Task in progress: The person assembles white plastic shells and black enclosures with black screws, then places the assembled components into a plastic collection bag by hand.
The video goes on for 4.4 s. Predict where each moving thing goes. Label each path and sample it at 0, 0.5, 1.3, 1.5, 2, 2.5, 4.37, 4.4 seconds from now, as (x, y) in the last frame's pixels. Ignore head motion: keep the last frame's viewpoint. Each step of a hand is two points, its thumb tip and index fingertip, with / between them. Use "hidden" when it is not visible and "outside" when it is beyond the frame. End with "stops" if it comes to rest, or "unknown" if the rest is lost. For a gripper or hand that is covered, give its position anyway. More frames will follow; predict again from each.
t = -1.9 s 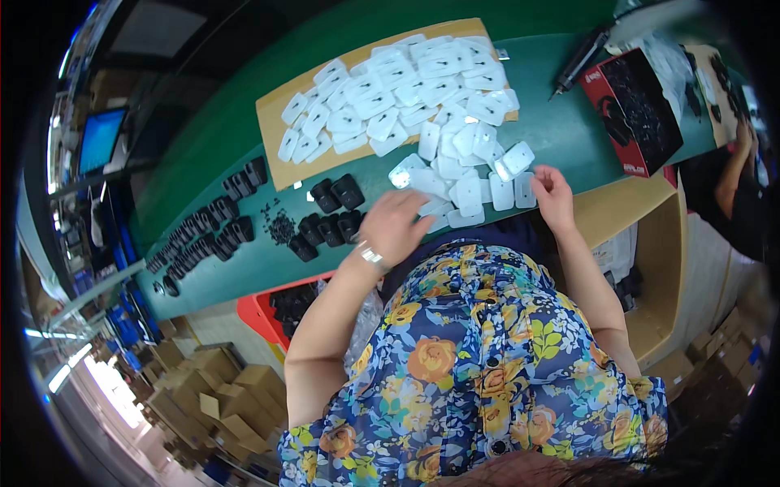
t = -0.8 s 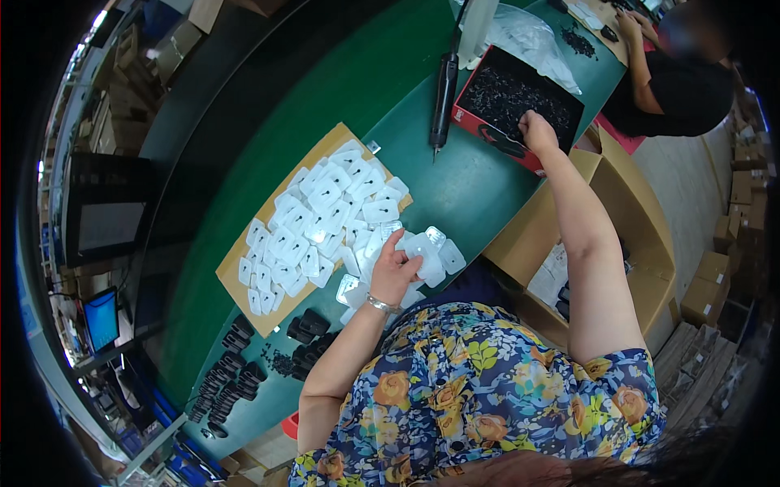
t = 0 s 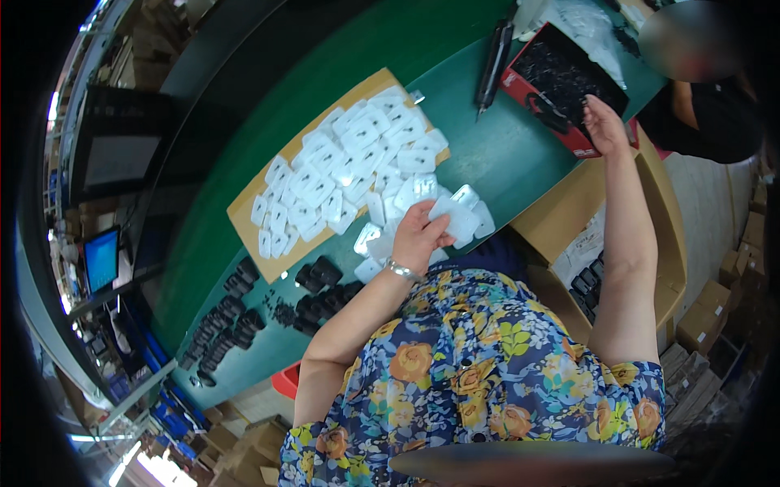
white plastic shell: (455, 219) (441, 216) (432, 225) (435, 230) (433, 238) (425, 231) (441, 204) (441, 205)
small black screw: (586, 102) (462, 213) (434, 224) (442, 230) (436, 234) (431, 229) (455, 200) (452, 200)
left hand: (453, 218)/(446, 204) (431, 218)/(434, 207) (440, 242)/(435, 210) (438, 242)/(436, 215) (441, 249)/(439, 221) (434, 240)/(431, 215) (450, 209)/(450, 193) (450, 209)/(450, 193)
right hand: (598, 102)/(594, 96) (473, 213)/(470, 208) (453, 227)/(453, 222) (452, 232)/(453, 224) (447, 236)/(449, 228) (442, 234)/(444, 227) (465, 196)/(459, 193) (464, 194)/(458, 191)

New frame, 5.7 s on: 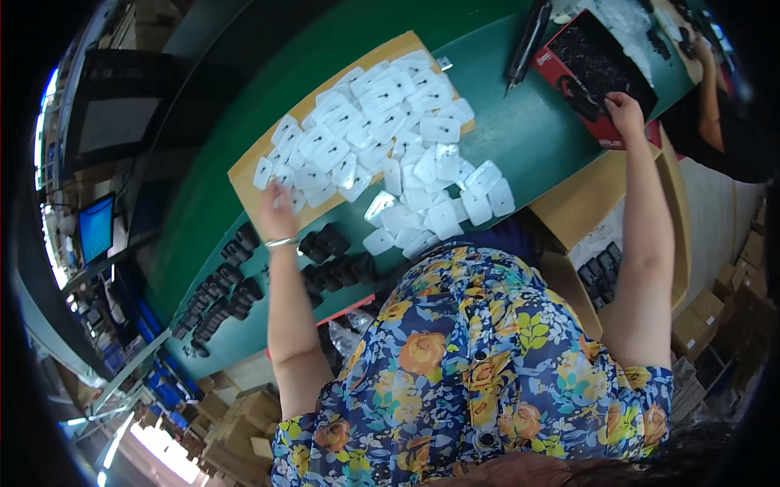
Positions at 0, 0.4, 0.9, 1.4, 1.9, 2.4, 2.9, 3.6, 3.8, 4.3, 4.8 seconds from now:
white plastic shell: (483, 177) (479, 173) (475, 164) (450, 180) (447, 198) (456, 204) (456, 213) (460, 213) (460, 214) (469, 207) (460, 209)
small black screw: hidden hidden (614, 86) (488, 186) (473, 205) (467, 204) (469, 205) (472, 205) (472, 205) (478, 205) (468, 208)
left hand: (297, 193)/(289, 182) (488, 189)/(485, 164) (485, 167)/(477, 147) (452, 184)/(446, 170) (442, 199)/(439, 181) (455, 209)/(449, 187) (465, 214)/(465, 200) (469, 212)/(467, 203) (468, 212)/(469, 200) (467, 215)/(459, 176) (469, 214)/(464, 184)
right hand: (616, 103)/(619, 99) (606, 99)/(607, 97) (621, 92)/(619, 86) (505, 186)/(500, 181) (490, 202)/(480, 192) (481, 209)/(480, 199) (480, 207)/(482, 198) (485, 209)/(489, 202) (486, 207)/(491, 202) (499, 210)/(498, 203) (495, 217)/(490, 208)

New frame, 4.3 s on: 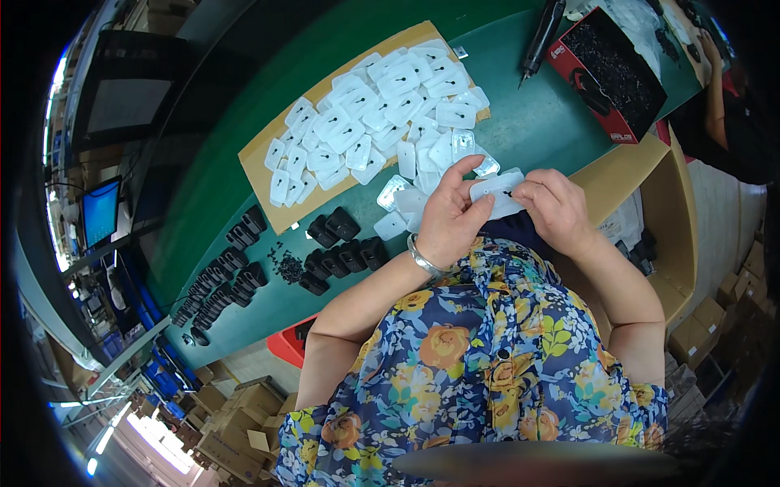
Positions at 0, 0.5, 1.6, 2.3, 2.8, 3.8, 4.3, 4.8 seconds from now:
white plastic shell: (498, 195) (491, 195) (429, 164) (388, 142) hidden hidden (388, 152) (388, 152)
white plastic shell: (407, 159) (407, 159) hidden hidden hidden (393, 172) (445, 184) (469, 196)
small black screw: hidden hidden hidden hidden hidden hidden (501, 178) (477, 195)
left hand: (497, 204)/(488, 161) (498, 203)/(493, 170) (417, 197)/(403, 161) (417, 168)/(400, 153) (434, 157)/(416, 157) (387, 171)/(386, 163) (442, 196)/(441, 166) (473, 214)/(469, 176)
right hand: (530, 200)/(530, 193) (526, 207)/(522, 198) (455, 182)/(448, 175) (533, 175)/(528, 173) (636, 81)/(640, 75) (642, 89)/(642, 89) (526, 168)/(521, 163) (492, 197)/(493, 189)

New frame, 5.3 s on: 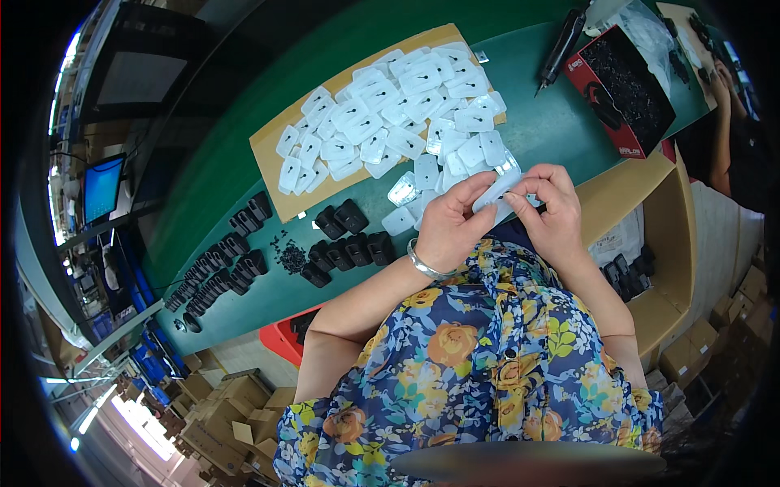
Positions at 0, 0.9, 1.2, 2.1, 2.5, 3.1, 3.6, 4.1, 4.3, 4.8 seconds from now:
white plastic shell: (496, 195) (504, 193) (504, 193) (493, 194) (470, 202) (379, 221) (301, 189) (312, 184) stops
small black screw: (505, 195) (514, 193) (512, 194) (502, 196) (477, 204) (382, 221) (301, 189) (312, 184) stops
white plastic shell: (492, 147) (492, 147) (492, 147) (492, 147) (492, 147) (492, 147) (492, 147) (492, 147) (498, 150) (506, 166)
left hand: (499, 212)/(501, 178) (505, 211)/(504, 181) (506, 213)/(505, 180) (493, 202)/(495, 181) (476, 210)/(477, 189) (377, 225)/(373, 205) (303, 194)/(293, 186) (471, 179)/(462, 156) (483, 164)/(465, 134) (490, 186)/(482, 163)
right hand: (519, 199)/(528, 194) (525, 198)/(533, 196) (523, 197)/(533, 196) (519, 203)/(518, 186) (498, 208)/(498, 197) (429, 222)/(425, 211) (511, 198)/(507, 196) (520, 136)/(524, 130) (517, 156)/(522, 141) (520, 185)/(526, 167)

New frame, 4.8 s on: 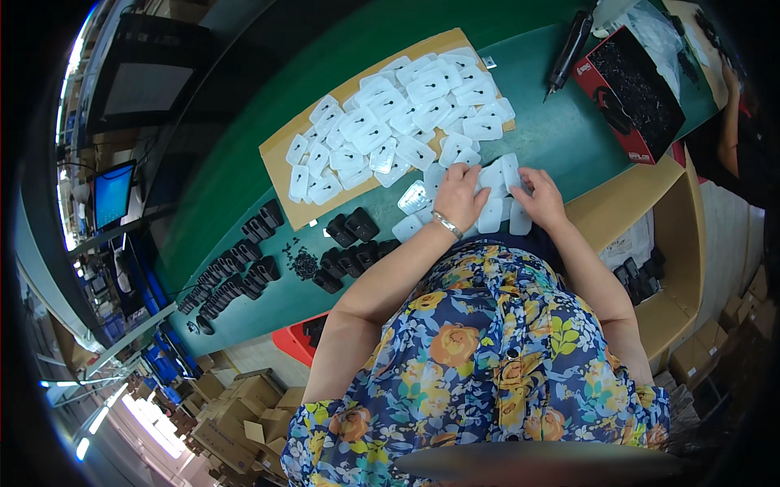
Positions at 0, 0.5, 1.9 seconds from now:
white plastic shell: (511, 172) (527, 165) (530, 164)
left hand: (493, 191)/(485, 169) (472, 178)/(464, 163) (461, 160)/(457, 143)
right hand: (523, 190)/(528, 172) (540, 179)/(547, 168) (492, 165)/(489, 154)

